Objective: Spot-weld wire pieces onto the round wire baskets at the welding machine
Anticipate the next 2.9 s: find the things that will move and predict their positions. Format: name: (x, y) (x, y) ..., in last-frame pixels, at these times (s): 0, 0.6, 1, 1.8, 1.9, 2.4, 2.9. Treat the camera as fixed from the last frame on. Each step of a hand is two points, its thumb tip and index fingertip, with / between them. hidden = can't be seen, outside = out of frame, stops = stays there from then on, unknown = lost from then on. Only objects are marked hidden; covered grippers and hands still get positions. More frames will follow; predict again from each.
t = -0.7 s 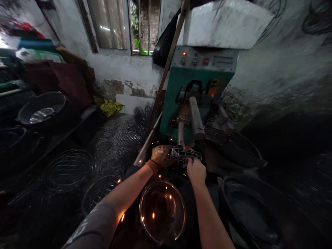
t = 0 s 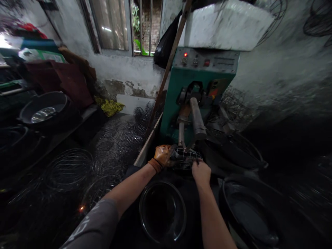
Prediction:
left hand: (177, 163)/(175, 146) (178, 163)/(176, 145) (166, 161)/(163, 148) (174, 161)/(170, 147) (174, 161)/(170, 147) (178, 162)/(175, 147) (166, 163)/(163, 150)
right hand: (195, 160)/(193, 161) (194, 159)/(193, 160) (181, 157)/(181, 158) (191, 158)/(190, 160) (191, 158)/(191, 160) (195, 158)/(195, 160) (179, 158)/(179, 158)

